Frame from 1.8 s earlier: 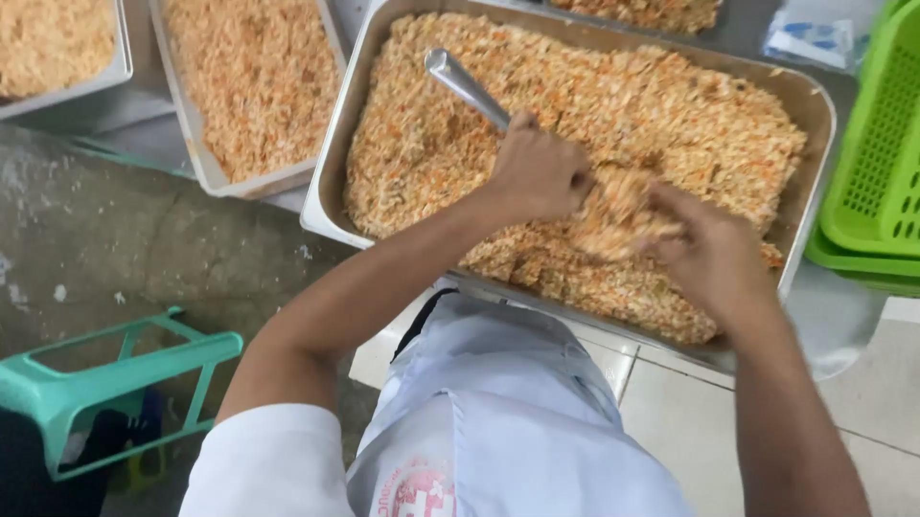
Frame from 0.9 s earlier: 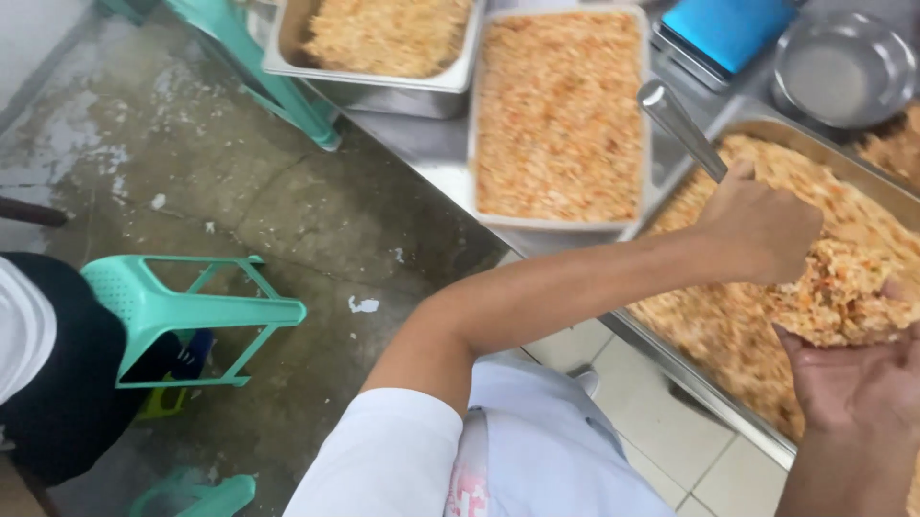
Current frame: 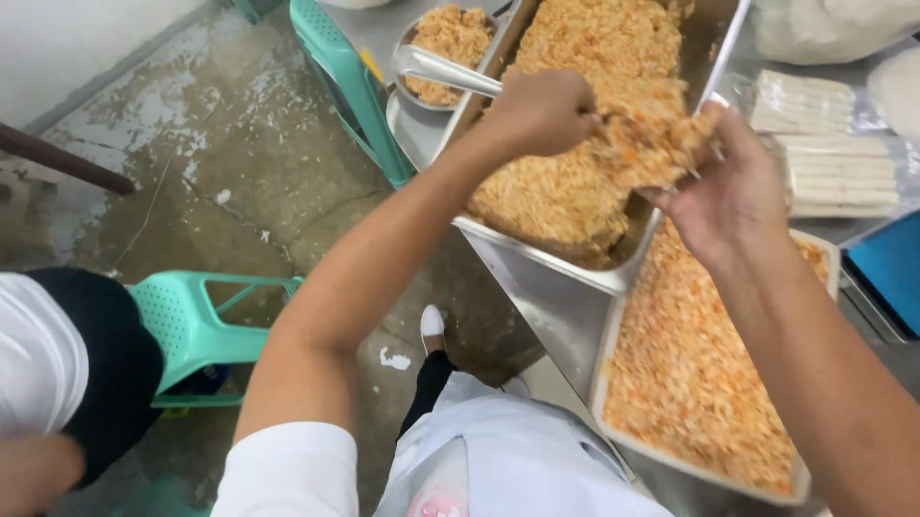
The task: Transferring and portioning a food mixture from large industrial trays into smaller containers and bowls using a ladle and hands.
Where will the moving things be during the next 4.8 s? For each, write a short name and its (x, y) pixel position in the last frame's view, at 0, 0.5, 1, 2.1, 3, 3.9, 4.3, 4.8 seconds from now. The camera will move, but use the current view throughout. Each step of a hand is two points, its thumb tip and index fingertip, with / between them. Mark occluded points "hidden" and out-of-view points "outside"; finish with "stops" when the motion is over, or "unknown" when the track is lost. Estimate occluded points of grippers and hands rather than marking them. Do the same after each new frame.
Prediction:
steel serving ladle: (525, 98) outside (382, 23) (366, 18) (492, 68) (541, 98) (649, 271) (698, 286)
scoop of orange food mixture: (654, 141) outside outside hidden hidden hidden hidden hidden
left hand: (599, 113)/(565, 121) outside (403, 15)/(413, 8) (366, 19)/(392, 9) (509, 102)/(514, 108) (550, 151)/(540, 156) (656, 317)/(645, 323) (651, 319)/(662, 318)
right hand: (704, 109)/(700, 121) outside outside outside (613, 227)/(635, 207) (630, 243)/(664, 221) (727, 456)/(763, 446) (711, 471)/(757, 484)

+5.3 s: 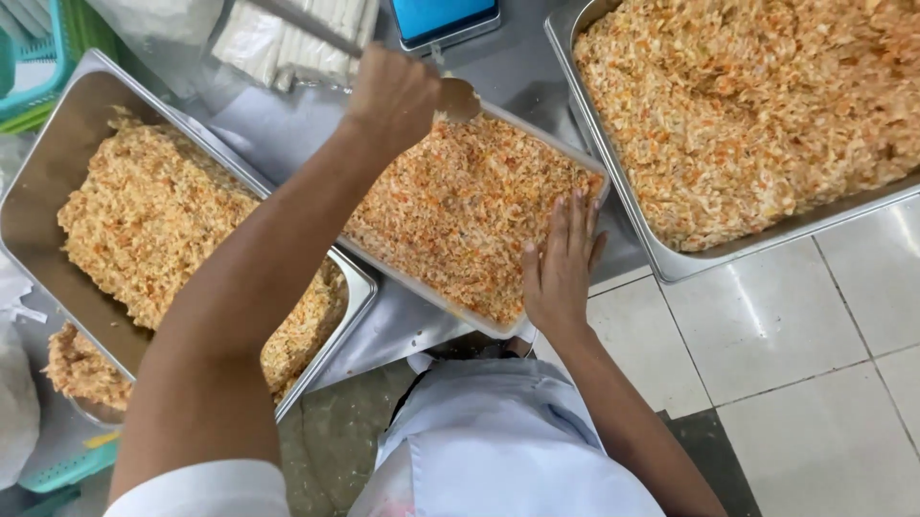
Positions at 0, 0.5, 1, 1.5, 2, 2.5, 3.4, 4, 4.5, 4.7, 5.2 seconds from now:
steel serving ladle: (367, 57) (475, 227) (251, 111) (337, 154) (364, 83) (603, 14) (667, 71) outside outside (731, 50) outside
left hand: (422, 100)/(392, 109) (504, 198)/(495, 209) (320, 128)/(320, 119) (377, 145)/(378, 150) (481, 97)/(448, 110) (658, 23)/(652, 30) (716, 32)/(701, 47) (737, 50)/(735, 49) (751, 66)/(728, 73) (776, 91)/(765, 96) (778, 5)/(775, 3)
right hand: (531, 241)/(559, 197) (532, 239)/(563, 197) (536, 248)/(565, 205) (531, 247)/(567, 206) (593, 274)/(610, 228) (776, 219)/(803, 149) (821, 191)/(875, 117) outside outside outside outside

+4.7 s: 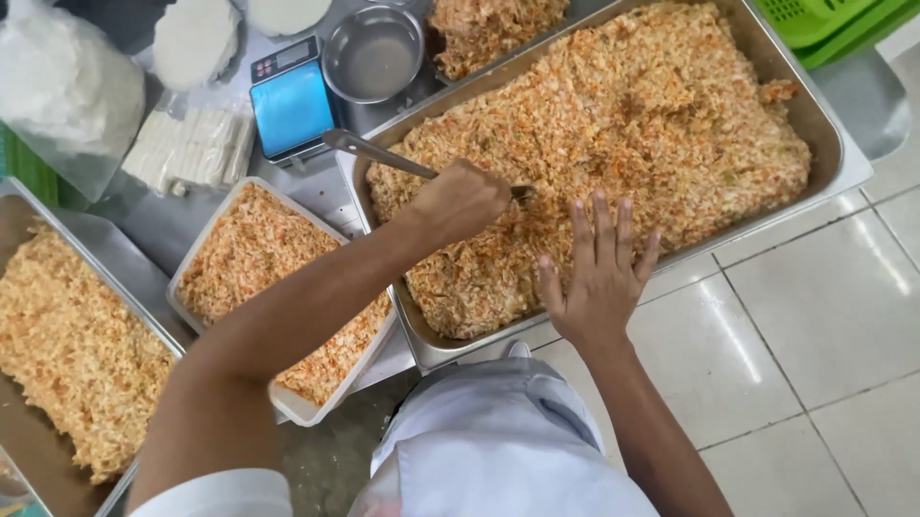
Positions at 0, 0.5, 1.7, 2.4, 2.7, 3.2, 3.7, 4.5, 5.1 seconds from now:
steel serving ladle: (431, 172) (452, 97) (406, 121) (466, 120) (438, 177) (287, 233) (310, 222) (401, 204) (430, 194)
scoop of orange food mixture: hidden hidden hidden hidden hidden hidden (480, 239) (512, 216) (519, 178)
left hand: (477, 200)/(470, 204) (474, 135)/(461, 137) (453, 163)/(443, 167) (502, 156)/(491, 159) (478, 200)/(468, 207) (357, 247)/(350, 246) (381, 249)/(376, 250) (461, 214)/(447, 234) (480, 192)/(473, 202)
right hand: (543, 255)/(576, 202) (564, 232)/(601, 177) (579, 237)/(606, 184) (586, 225)/(615, 175) (580, 228)/(608, 180) (516, 279)/(519, 185) (524, 276)/(519, 193) (523, 253)/(534, 166) (537, 226)/(538, 155)

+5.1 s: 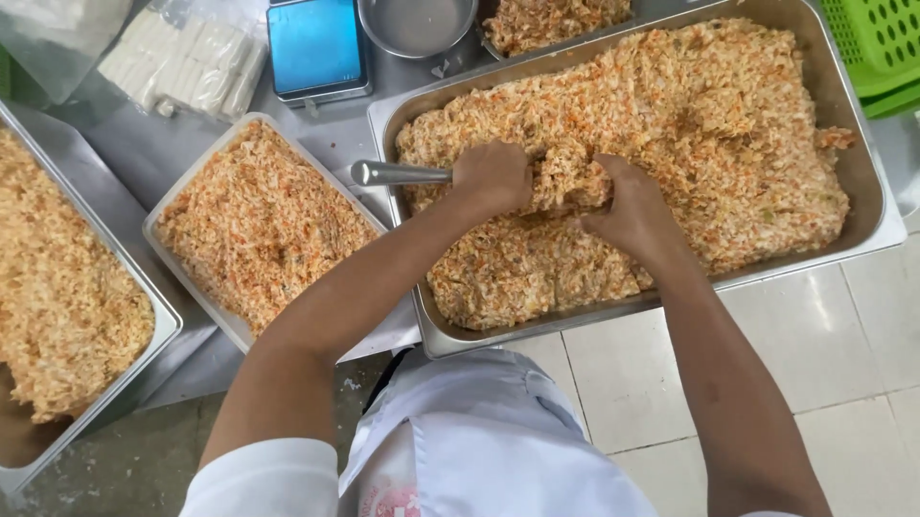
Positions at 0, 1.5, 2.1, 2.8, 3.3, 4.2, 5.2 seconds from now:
steel serving ladle: (467, 175) (124, 242) outside outside outside outside outside
scoop of orange food mixture: (568, 178) (218, 182) outside outside outside hidden hidden
left hand: (522, 185)/(509, 192) (160, 241)/(181, 230) outside outside outside outside outside
right hand: (581, 233)/(597, 159) (231, 217)/(230, 175) outside outside outside outside outside

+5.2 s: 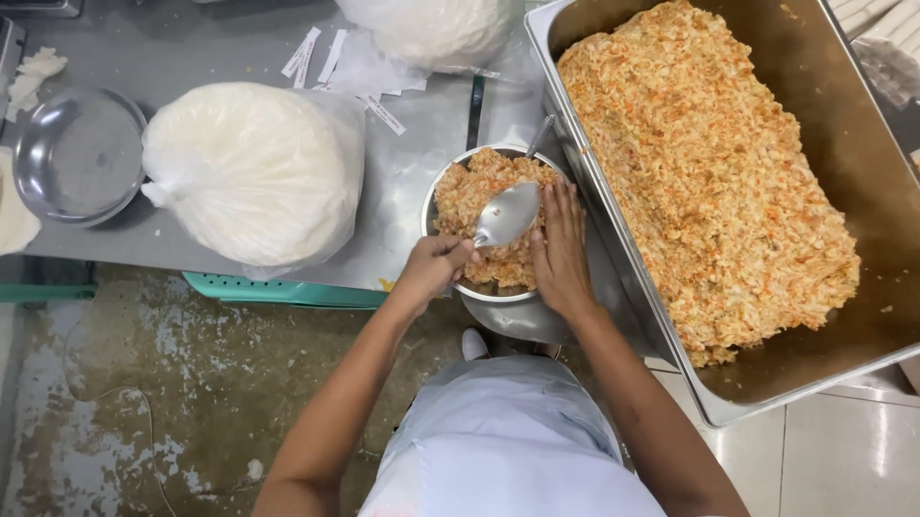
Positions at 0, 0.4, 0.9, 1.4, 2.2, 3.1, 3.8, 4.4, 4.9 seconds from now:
steel serving ladle: (453, 258) (400, 268) (400, 274) (478, 230) (409, 259) outside (634, 214) (639, 101) (664, 239)
left hand: (469, 241)/(475, 258) (432, 241)/(438, 263) (434, 249)/(437, 254) (508, 226)/(520, 202) (433, 240)/(439, 233) (650, 66)/(632, 50) (669, 222)/(672, 214) (717, 147)/(689, 157) (707, 239)/(697, 243)
right hand: (535, 229)/(547, 185) (520, 239)/(549, 184) (490, 247)/(525, 188) (497, 307)/(498, 275) (538, 309)/(548, 266) (886, 338)/(917, 292) (858, 330)/(889, 286) (862, 328)/(892, 285) (854, 328)/(886, 285)

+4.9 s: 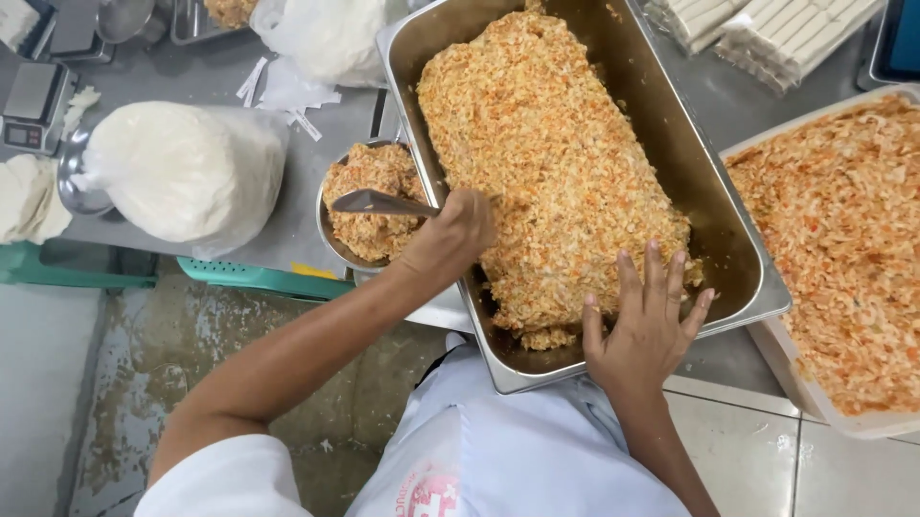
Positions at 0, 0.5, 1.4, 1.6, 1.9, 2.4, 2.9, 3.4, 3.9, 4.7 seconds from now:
steel serving ladle: (424, 210) (372, 104) (388, 172) (384, 185) (392, 179) (251, 113) (268, 124) (213, 76) (205, 123) (180, 80)
scoop of orange food mixture: hidden hidden hidden hidden (496, 212) (345, 171) (328, 172) hidden hidden hidden
left hand: (467, 211)/(463, 215) (461, 135)/(439, 153) (454, 200)/(450, 205) (452, 203)/(446, 223) (462, 199)/(447, 221) (317, 158)/(308, 169) (307, 165)/(318, 162) (280, 123)/(258, 129) (255, 157)/(253, 159) (265, 103)/(255, 112)
right hand: (590, 293)/(622, 253) (591, 296)/(620, 252) (580, 296)/(609, 254) (573, 294)/(603, 256) (516, 281)/(556, 232) (330, 258)/(332, 208) (300, 188)/(299, 163) (296, 194)/(304, 154) (304, 206)/(311, 164) (342, 248)/(334, 207)

